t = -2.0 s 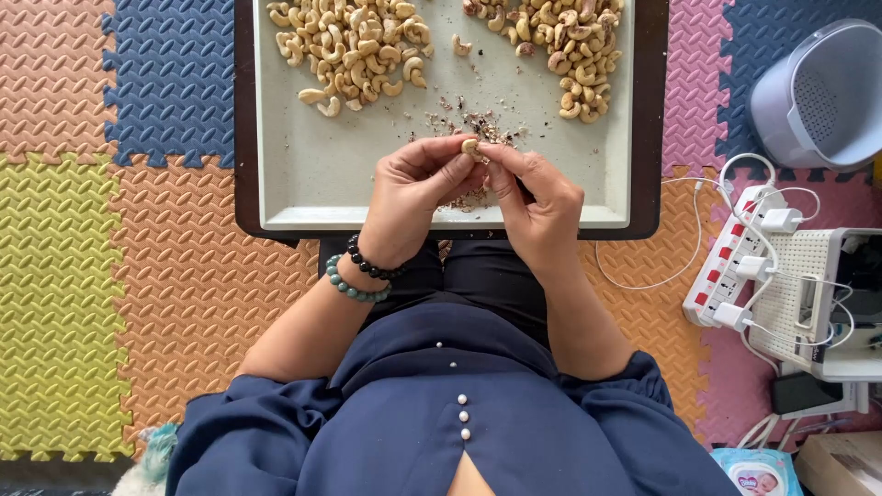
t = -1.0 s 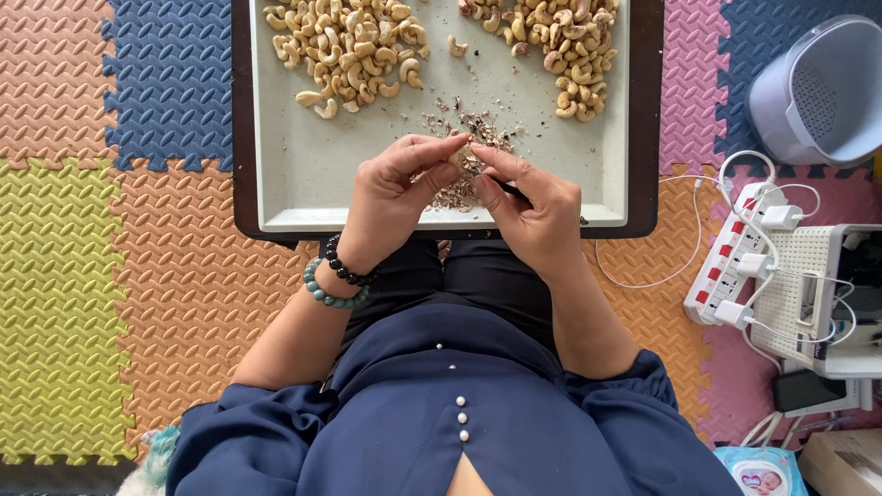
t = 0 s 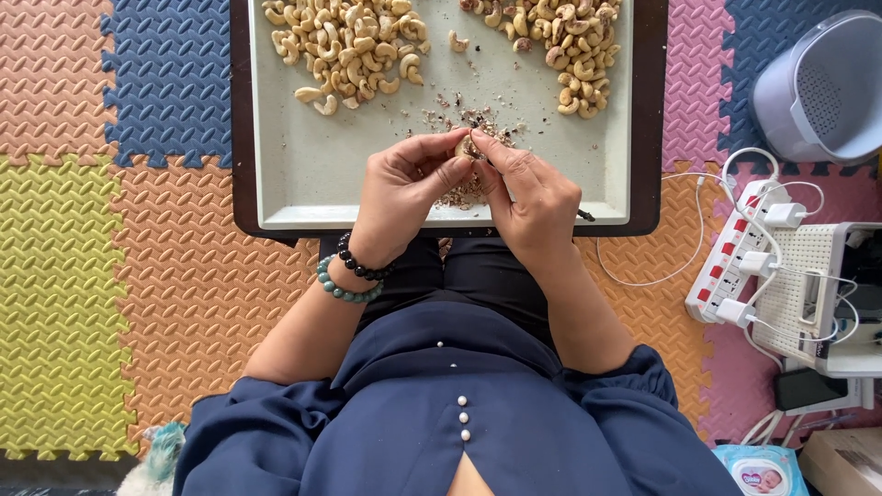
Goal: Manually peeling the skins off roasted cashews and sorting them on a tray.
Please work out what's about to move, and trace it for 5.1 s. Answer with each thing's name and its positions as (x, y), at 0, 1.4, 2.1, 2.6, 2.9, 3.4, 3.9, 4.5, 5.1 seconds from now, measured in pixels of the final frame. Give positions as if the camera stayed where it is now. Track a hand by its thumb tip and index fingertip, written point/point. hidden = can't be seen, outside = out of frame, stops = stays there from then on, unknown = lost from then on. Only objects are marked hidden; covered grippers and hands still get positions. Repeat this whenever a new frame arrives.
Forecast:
left hand: (465, 160)/(463, 133) (439, 140)/(457, 131) (441, 137)/(461, 132) (445, 141)/(465, 138) (437, 130)/(450, 130) (462, 162)/(457, 125) stops

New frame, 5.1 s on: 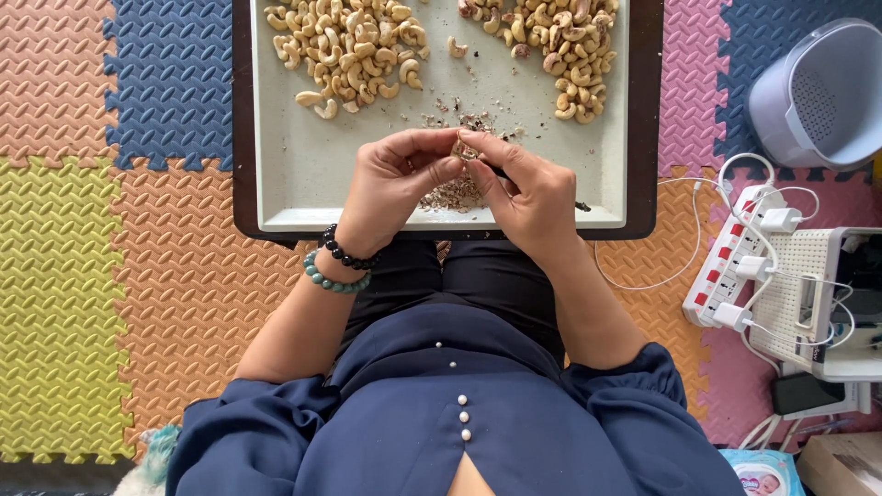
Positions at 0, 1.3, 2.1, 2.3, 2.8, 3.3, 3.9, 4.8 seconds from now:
small black-handled peeling knife: (515, 180) (522, 181) (522, 180) (532, 174) (533, 182) (555, 180) (535, 176) (517, 185)
cashew nut: (455, 48) (455, 48) (455, 48) (455, 48) (455, 48) (461, 84) (468, 122) (460, 145)
left hand: (462, 162)/(456, 134) (458, 168)/(460, 143) (462, 170)/(454, 135) (463, 155)/(449, 121) (472, 165)/(466, 140) (446, 50)/(456, 45) (460, 134)/(471, 104) (457, 154)/(458, 136)
right hand: (469, 159)/(462, 133) (475, 159)/(478, 157) (468, 165)/(468, 162) (483, 155)/(483, 148) (478, 162)/(462, 142) (511, 148)/(510, 126) (496, 150)/(486, 130) (472, 163)/(464, 147)

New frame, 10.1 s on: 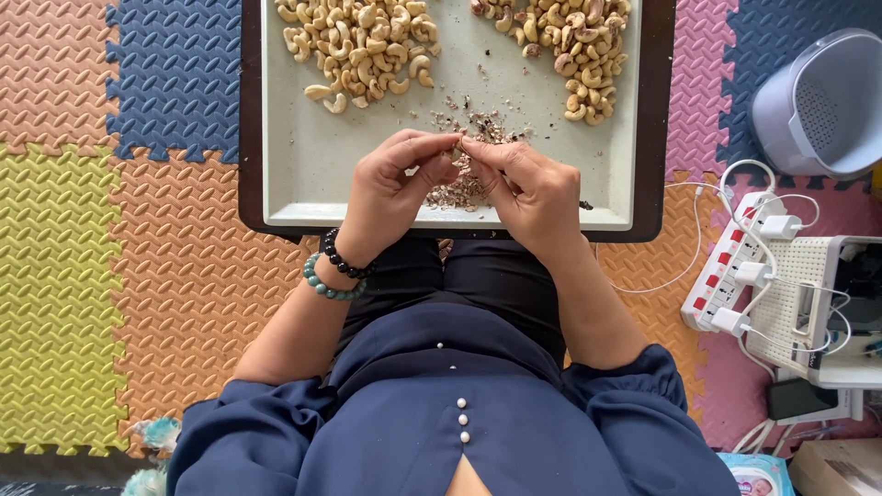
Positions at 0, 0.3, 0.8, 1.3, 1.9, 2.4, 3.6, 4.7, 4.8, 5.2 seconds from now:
left hand: (444, 155)/(453, 136) (439, 152)/(455, 142) (453, 161)/(450, 136) (454, 160)/(450, 144) (444, 148)/(449, 123) (451, 162)/(448, 131) (456, 161)/(454, 141) (464, 166)/(453, 144) stops

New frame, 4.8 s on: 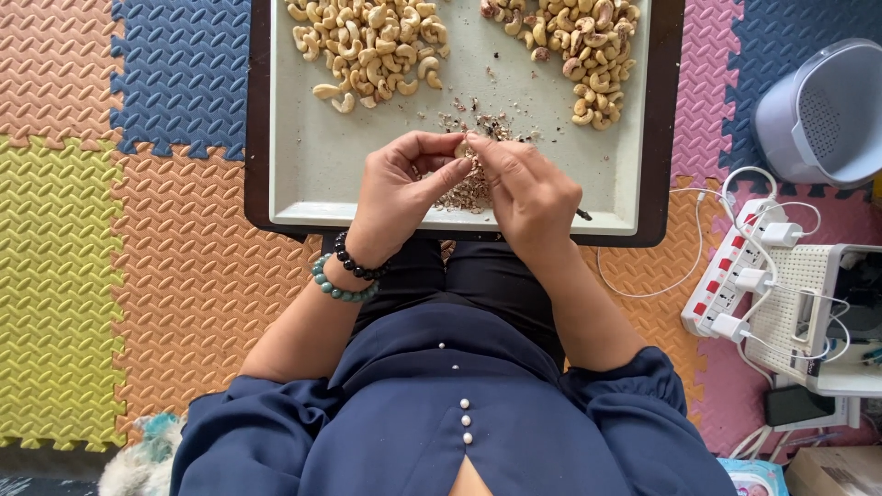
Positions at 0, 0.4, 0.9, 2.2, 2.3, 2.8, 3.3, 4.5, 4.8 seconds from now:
left hand: (472, 165)/(461, 140) (469, 165)/(460, 138) (458, 160)/(461, 125) (465, 170)/(463, 145) (465, 170)/(463, 147) (450, 156)/(464, 142) (457, 156)/(464, 122) (459, 161)/(458, 136) (463, 160)/(462, 134)

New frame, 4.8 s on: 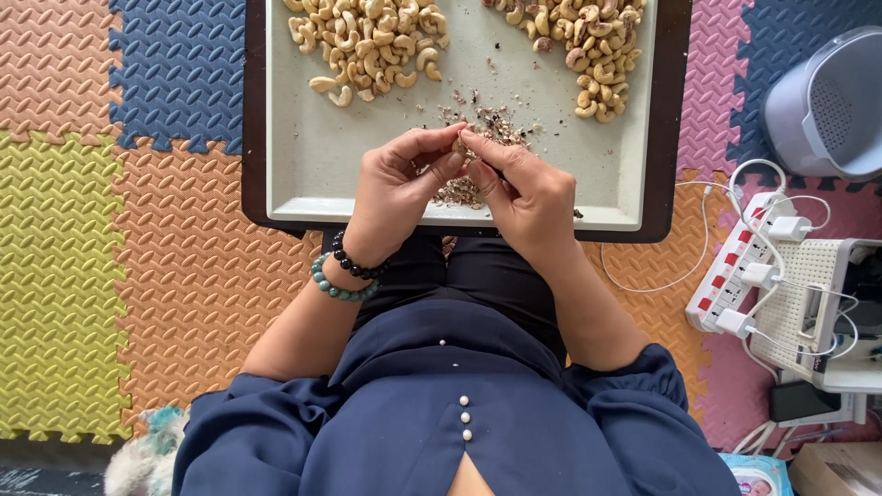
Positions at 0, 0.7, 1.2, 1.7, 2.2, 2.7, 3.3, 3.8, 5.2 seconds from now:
small black-handled peeling knife: (514, 179) (520, 179) (522, 179) (526, 170) (522, 175) (522, 175) (529, 167) (518, 178) (581, 178)
cashew nut: (460, 146) (461, 143) (465, 143) (464, 145) (464, 135) (460, 137) (456, 127) (466, 135) hidden
left hand: (462, 155)/(461, 128) (464, 156)/(461, 123) (467, 158)/(465, 129) (461, 158)/(462, 129) (459, 146)/(460, 118) (465, 152)/(457, 124) (437, 131)/(453, 110) (459, 149)/(458, 120) (505, 29)/(495, 30)
right hand: (472, 162)/(465, 138) (476, 153)/(469, 130) (471, 150)/(468, 127) (470, 162)/(473, 129) (475, 149)/(474, 122) (478, 146)/(464, 126) (496, 141)/(491, 123) (477, 156)/(477, 127) (541, 148)/(538, 127)

